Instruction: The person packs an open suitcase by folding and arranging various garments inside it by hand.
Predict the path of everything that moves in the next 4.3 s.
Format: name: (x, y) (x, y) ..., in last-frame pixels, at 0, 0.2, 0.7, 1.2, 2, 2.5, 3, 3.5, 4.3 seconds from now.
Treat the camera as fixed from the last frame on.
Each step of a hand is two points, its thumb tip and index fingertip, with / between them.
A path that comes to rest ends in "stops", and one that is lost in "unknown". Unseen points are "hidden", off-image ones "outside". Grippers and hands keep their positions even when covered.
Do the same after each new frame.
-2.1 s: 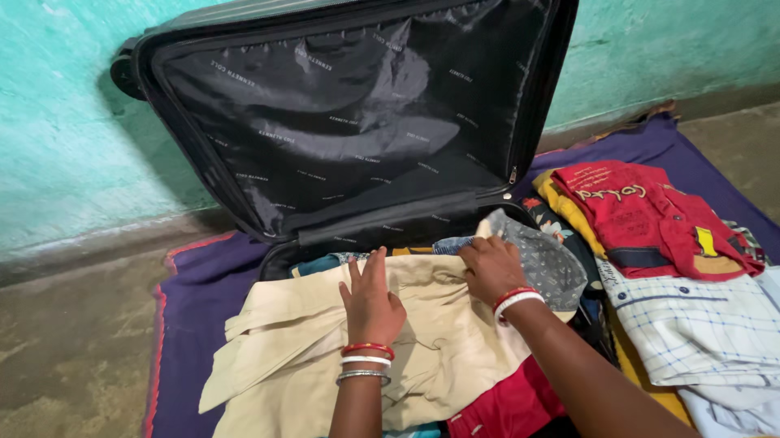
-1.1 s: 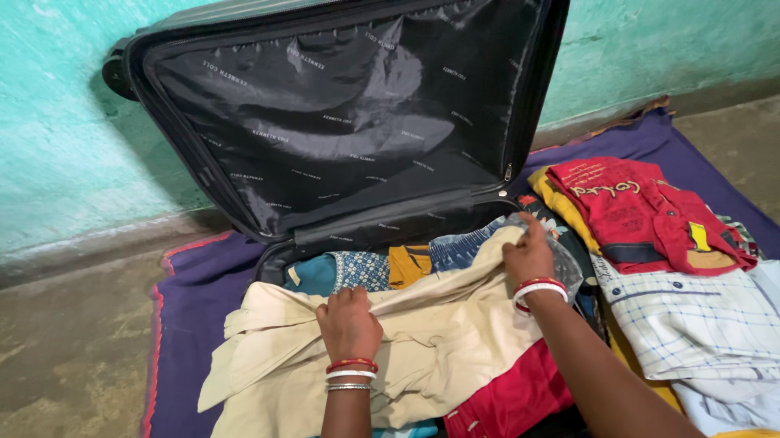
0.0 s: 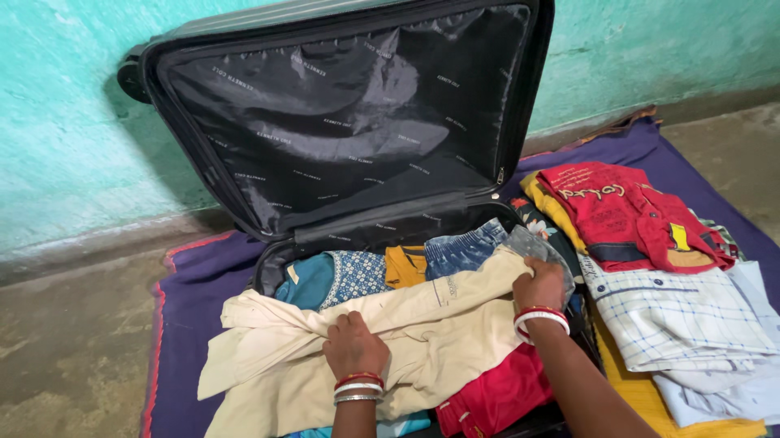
cream shirt with grey collar: (402, 338) (405, 340) (403, 339) (391, 345) (384, 346) (387, 346) (384, 349) (384, 348) (408, 340)
left hand: (371, 335)/(357, 322) (374, 326)/(359, 319) (381, 324)/(332, 302) (340, 308)/(314, 300) (279, 306)/(278, 304) (268, 312)/(273, 317) (233, 317)/(237, 337) (189, 351)/(205, 356) (219, 357)/(236, 386)
right hand: (527, 272)/(527, 257) (520, 276)/(530, 256) (453, 293)/(468, 265) (421, 303)/(434, 265) (407, 332)/(414, 298) (407, 334)/(414, 301) (407, 334)/(413, 301) (407, 332)/(413, 300) (344, 348)/(346, 308)

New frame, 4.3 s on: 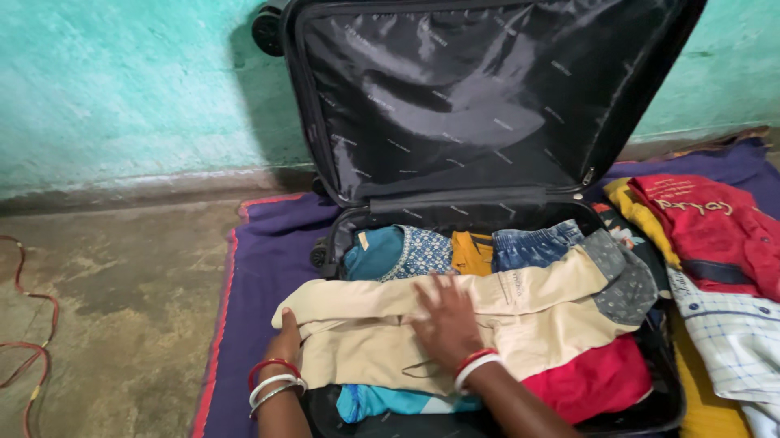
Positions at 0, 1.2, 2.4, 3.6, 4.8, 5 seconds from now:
cream shirt with grey collar: (469, 326) (455, 312) (451, 318) (498, 314) (510, 313) (506, 311)
left hand: (288, 308)/(295, 337) (279, 315)/(291, 309) (293, 319)/(291, 301) (402, 327)/(384, 297) (379, 314)/(356, 312) (381, 320)/(364, 321)
right hand: (411, 320)/(417, 283) (292, 299)/(293, 269) (313, 298)/(309, 294) (410, 269)/(405, 272) (436, 293)/(438, 261) (443, 299)/(452, 262)

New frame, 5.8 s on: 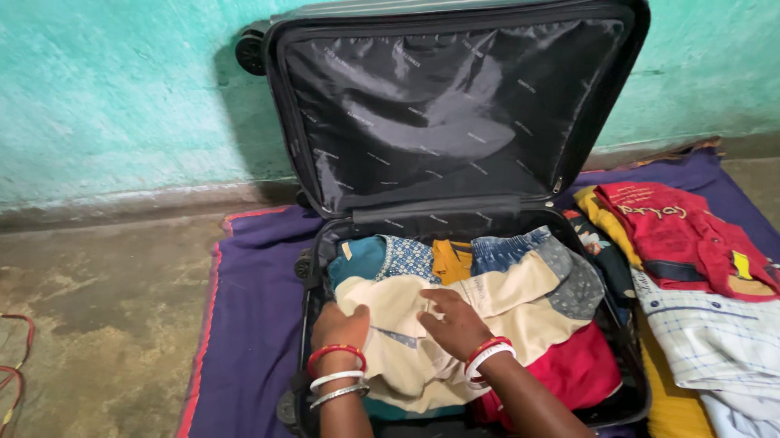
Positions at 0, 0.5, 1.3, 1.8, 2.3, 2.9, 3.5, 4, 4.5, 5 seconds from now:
cream shirt with grey collar: (469, 314) (495, 310) (485, 316) (493, 323) (490, 322) (480, 317) (478, 309) (493, 297) (531, 301) (540, 301)
left hand: (361, 308)/(342, 313) (438, 278)/(415, 281) (434, 286)/(402, 277) (457, 292)/(436, 308) (454, 294)/(442, 309) (437, 292)/(426, 309) (432, 279)/(424, 298) (428, 260)/(448, 280) (459, 265)/(460, 270) (499, 280)/(492, 261)
right hand: (419, 315)/(423, 288) (440, 302)/(428, 290) (513, 316)/(495, 284) (519, 294)/(510, 290) (513, 294)/(526, 292) (511, 287)/(522, 271) (459, 324)/(476, 290) (462, 330)/(482, 275) (563, 304)/(541, 270) (575, 301)/(573, 281)

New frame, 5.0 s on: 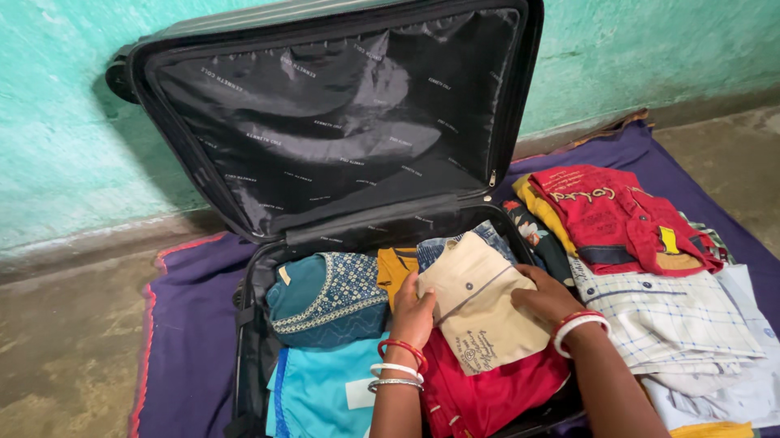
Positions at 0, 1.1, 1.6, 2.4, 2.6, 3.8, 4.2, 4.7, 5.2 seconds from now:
cream shirt with grey collar: (479, 301) (445, 290) (458, 232) (451, 271) (438, 292) (452, 318) (451, 314) (446, 311) (443, 317)
left hand: (433, 286)/(427, 267) (421, 271)/(405, 247) (479, 289)/(454, 229) (360, 255)/(393, 254) (375, 264)/(397, 267) (412, 306)/(407, 308) (401, 301)/(397, 304) (396, 293)/(394, 294) (400, 300)/(389, 304)
right hand: (513, 296)/(511, 274) (484, 285)/(498, 255) (533, 225)/(467, 217) (512, 273)/(500, 270) (489, 283)/(469, 272) (480, 277)/(489, 281) (484, 277)/(494, 279) (483, 272)/(487, 278) (478, 281)/(493, 277)

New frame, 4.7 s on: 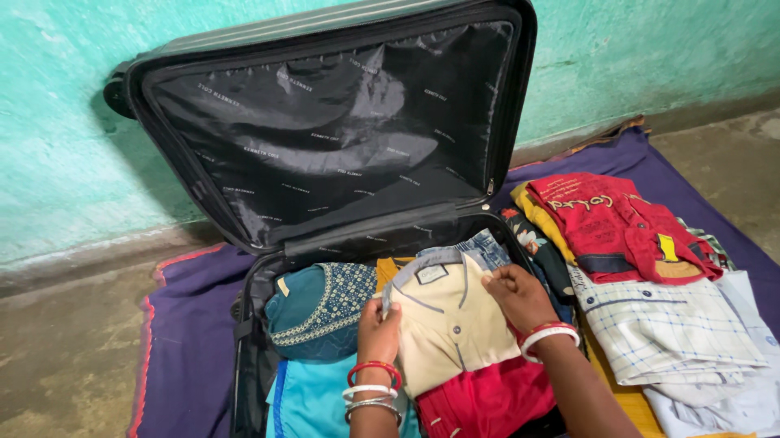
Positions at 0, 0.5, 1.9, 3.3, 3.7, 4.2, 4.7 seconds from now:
cream shirt with grey collar: (447, 321) (444, 327) (441, 331) (409, 340) (353, 390) (349, 405) (337, 421)
left hand: (397, 303)/(395, 304) (401, 310)/(390, 314) (446, 314)/(429, 290) (363, 308)/(362, 310) (314, 355)/(310, 359) (313, 367)/(307, 368) (327, 353)/(308, 339)
right hand: (484, 282)/(488, 287) (479, 291)/(494, 286) (450, 311)/(454, 278) (448, 298)/(451, 283) (398, 345)/(402, 325) (394, 354)/(395, 329) (353, 359)/(346, 334)

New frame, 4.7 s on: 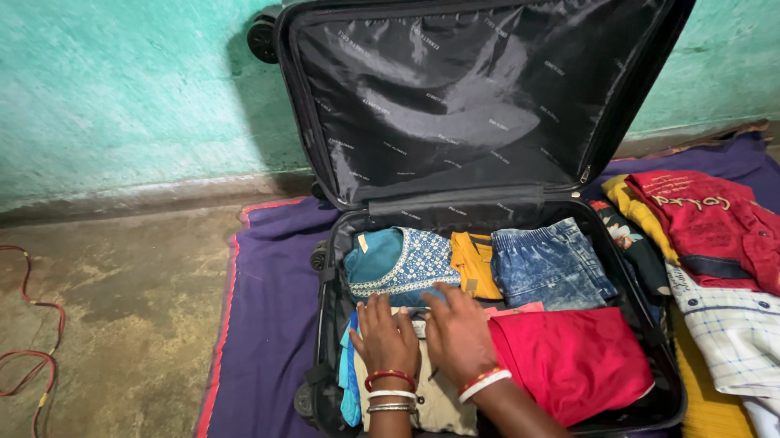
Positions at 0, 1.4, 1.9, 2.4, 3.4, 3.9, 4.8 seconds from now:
left hand: (403, 310)/(384, 294) (411, 320)/(393, 309) (396, 326)/(371, 313) (397, 318)/(369, 307) (500, 321)/(480, 290) (499, 321)/(481, 302) (662, 256)/(624, 233)
right hand: (431, 318)/(427, 294) (426, 332)/(426, 309) (415, 345)/(413, 315) (423, 339)/(421, 310) (523, 326)/(527, 301) (521, 333)/(526, 308) outside

